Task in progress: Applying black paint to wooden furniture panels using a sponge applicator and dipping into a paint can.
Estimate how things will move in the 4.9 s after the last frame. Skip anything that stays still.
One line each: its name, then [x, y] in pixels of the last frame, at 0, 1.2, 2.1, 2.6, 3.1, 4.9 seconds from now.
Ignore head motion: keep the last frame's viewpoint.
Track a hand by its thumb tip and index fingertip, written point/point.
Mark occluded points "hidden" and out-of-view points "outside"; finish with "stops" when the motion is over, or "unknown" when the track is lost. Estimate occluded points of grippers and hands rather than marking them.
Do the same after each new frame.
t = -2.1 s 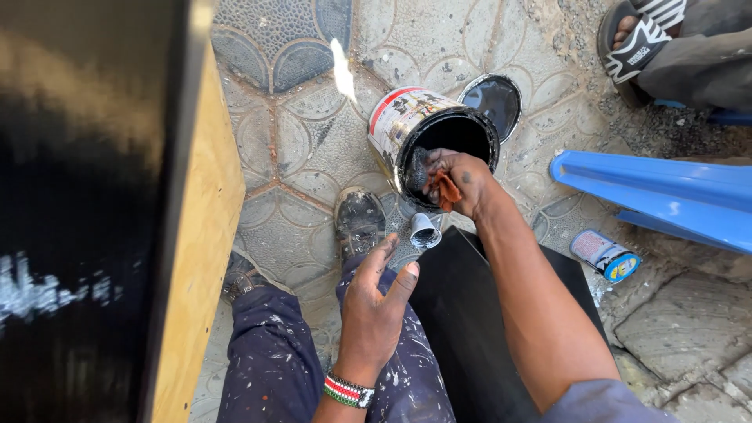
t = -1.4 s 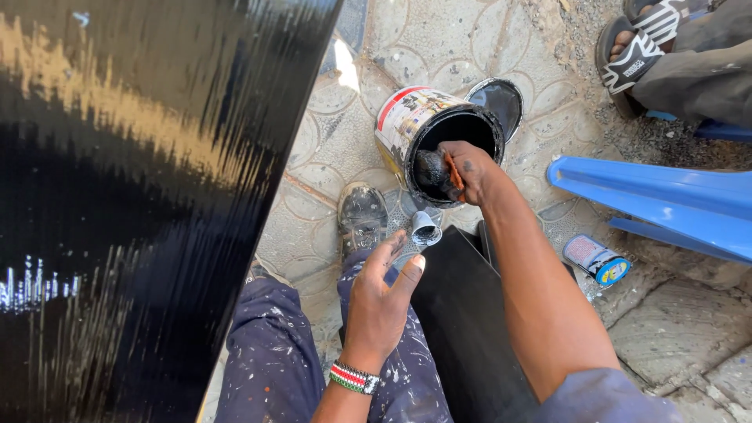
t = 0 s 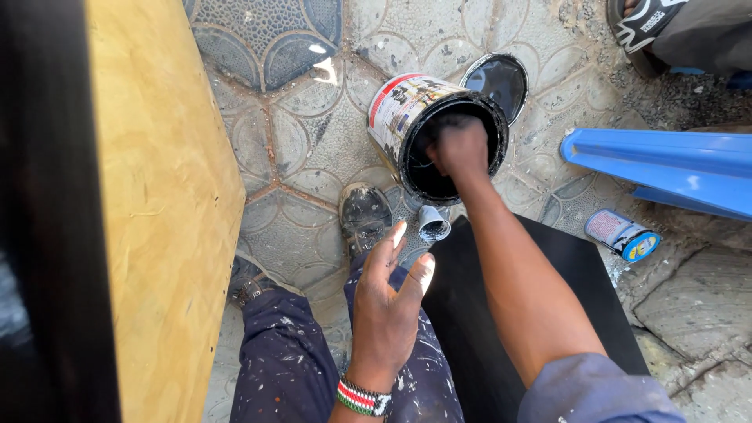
paint-soaked orange sponge applicator: [437, 139] [435, 182] [537, 245] hidden outside outside
left hand: [424, 261]/[404, 223] [426, 270]/[409, 238] outside unknown
right hand: [445, 138]/[437, 151] [425, 163]/[430, 169] [516, 230]/[496, 209] unknown

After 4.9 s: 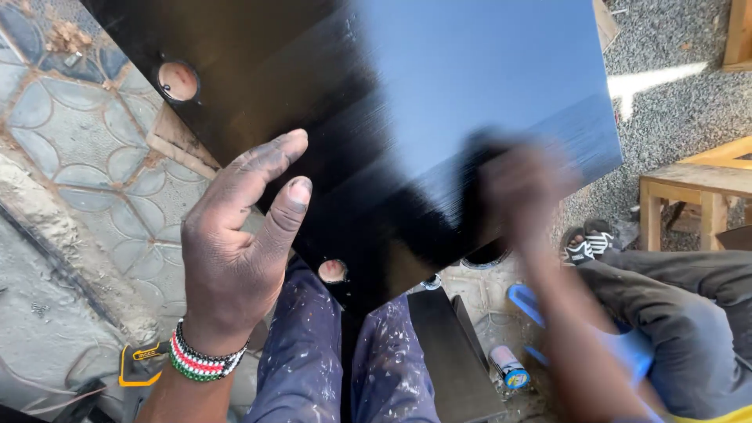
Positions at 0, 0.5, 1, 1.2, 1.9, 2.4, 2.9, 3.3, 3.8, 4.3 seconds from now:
paint-soaked orange sponge applicator: [493, 170] [416, 175] [231, 286] [380, 326] [474, 226] [466, 228] [467, 239] [468, 239] [578, 269] [447, 127]
left hand: [303, 178]/[303, 138] [302, 157]/[307, 116] [310, 209]/[302, 147] [471, 346]/[466, 297] [486, 274]/[473, 253] [480, 267]/[468, 246] [481, 267]/[467, 249] [494, 276]/[479, 257] [531, 310]/[522, 308] [236, 190]/[256, 174]
right hand: [521, 169]/[511, 183] [433, 182]/[422, 178] [240, 287]/[248, 286] [359, 327]/[359, 307] [475, 226]/[471, 227] [469, 230]/[465, 230] [470, 237]/[470, 231] [470, 234]/[479, 240] [575, 264]/[560, 245] [462, 135]/[459, 114]

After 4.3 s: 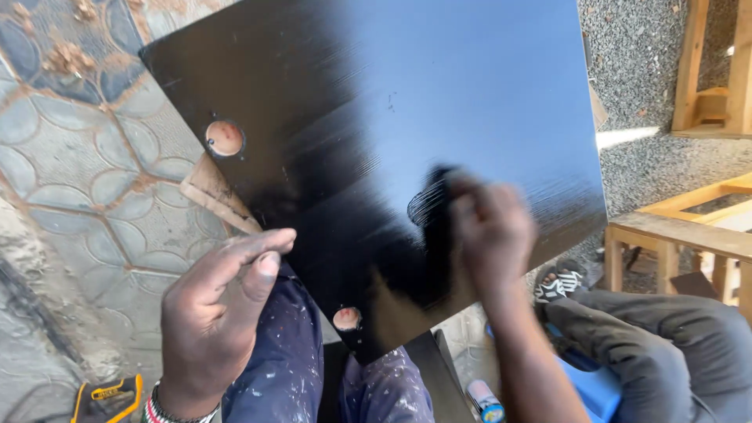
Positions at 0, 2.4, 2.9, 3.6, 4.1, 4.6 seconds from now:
paint-soaked orange sponge applicator: [458, 192] [455, 184] [536, 136] [278, 220] [477, 334] [450, 271]
left hand: [270, 259]/[287, 239] [243, 113]/[244, 72] [225, 111]/[229, 70] [224, 100]/[232, 53] [523, 390]/[519, 367] [467, 324]/[460, 300]
right hand: [472, 200]/[470, 181] [467, 191]/[466, 200] [547, 135]/[546, 135] [279, 243]/[281, 252] [484, 327]/[481, 319] [452, 271]/[450, 270]

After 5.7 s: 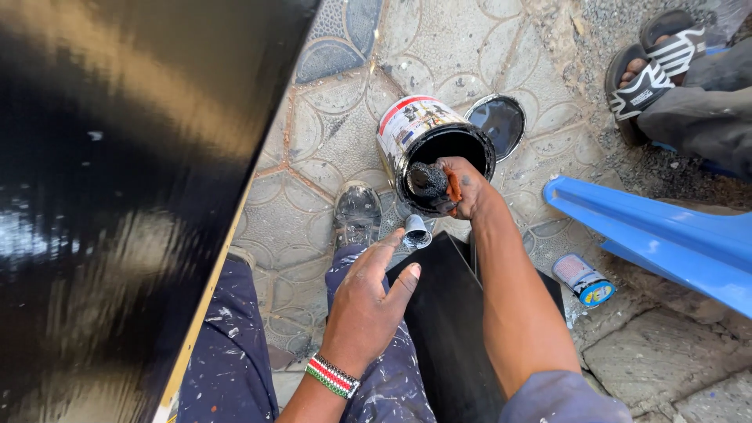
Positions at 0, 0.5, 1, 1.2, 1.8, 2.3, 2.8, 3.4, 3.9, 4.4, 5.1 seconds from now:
paint-soaked orange sponge applicator: [434, 182] [512, 207] hidden outside hidden hidden outside hidden outside [115, 215] [422, 212]
left hand: [414, 267]/[402, 230] outside/[427, 366] unknown
right hand: [428, 171]/[437, 180] [472, 179]/[469, 191] unknown

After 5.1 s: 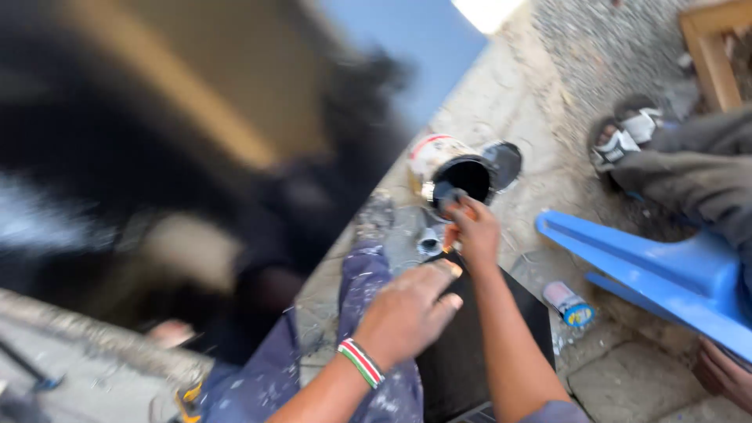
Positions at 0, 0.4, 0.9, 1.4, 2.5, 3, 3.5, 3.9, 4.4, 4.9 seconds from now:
paint-soaked orange sponge applicator: [450, 211] [448, 187] [447, 186] [453, 197] [261, 82] outside outside outside outside outside
left hand: [455, 303]/[457, 273] [455, 251]/[445, 219] [447, 238]/[436, 214] [449, 240]/[438, 217] outside outside outside unknown
right hand: [452, 210]/[459, 204] [452, 183]/[449, 182] [451, 185]/[446, 183] [458, 192]/[460, 194] [263, 55]/[230, 42] outside outside outside outside outside

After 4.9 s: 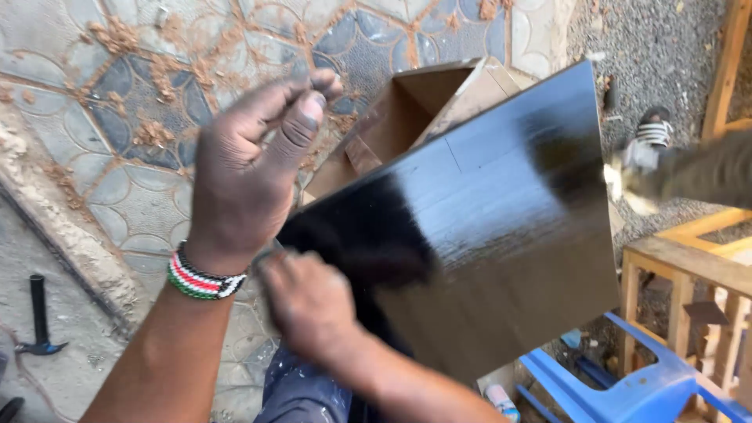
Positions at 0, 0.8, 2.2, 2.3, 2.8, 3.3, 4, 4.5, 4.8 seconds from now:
paint-soaked orange sponge applicator: [269, 257] [201, 293] [198, 281] [214, 302] [587, 380] [630, 403] [662, 394] [504, 355] [476, 326]
left hand: [316, 107]/[330, 82] [158, 147]/[185, 113] [104, 340]/[127, 297] [117, 372]/[134, 325] [398, 413]/[399, 389] outside/[432, 417] outside [483, 356]/[474, 349] [467, 311]/[456, 312]
right hand: [285, 281]/[285, 261] [213, 291]/[218, 290] [201, 266]/[218, 263] [221, 295]/[233, 283] [600, 390]/[584, 363] [635, 402]/[625, 404] [666, 400]/[650, 391] [509, 351]/[513, 352] [479, 330]/[484, 325]

